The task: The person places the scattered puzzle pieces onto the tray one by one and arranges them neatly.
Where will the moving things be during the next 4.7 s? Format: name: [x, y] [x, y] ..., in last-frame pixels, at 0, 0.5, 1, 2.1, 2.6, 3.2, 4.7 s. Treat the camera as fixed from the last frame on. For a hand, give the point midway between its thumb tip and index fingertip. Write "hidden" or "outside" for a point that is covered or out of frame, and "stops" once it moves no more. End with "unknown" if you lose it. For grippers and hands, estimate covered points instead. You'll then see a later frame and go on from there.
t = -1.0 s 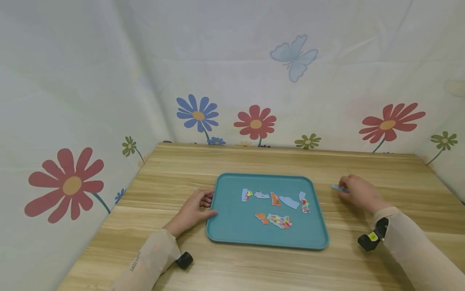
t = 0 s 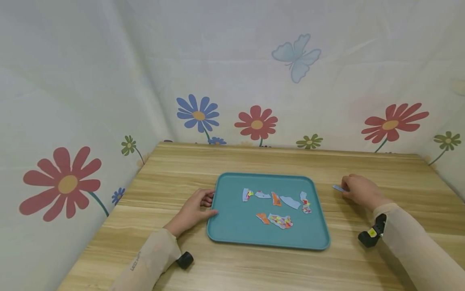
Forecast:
light blue puzzle piece: [340, 189] [340, 189] [343, 188] [325, 194] [313, 207] [303, 215] [301, 221]
right hand: [336, 191] [337, 191] [338, 190] [322, 198] [310, 208] [301, 217] [299, 221]

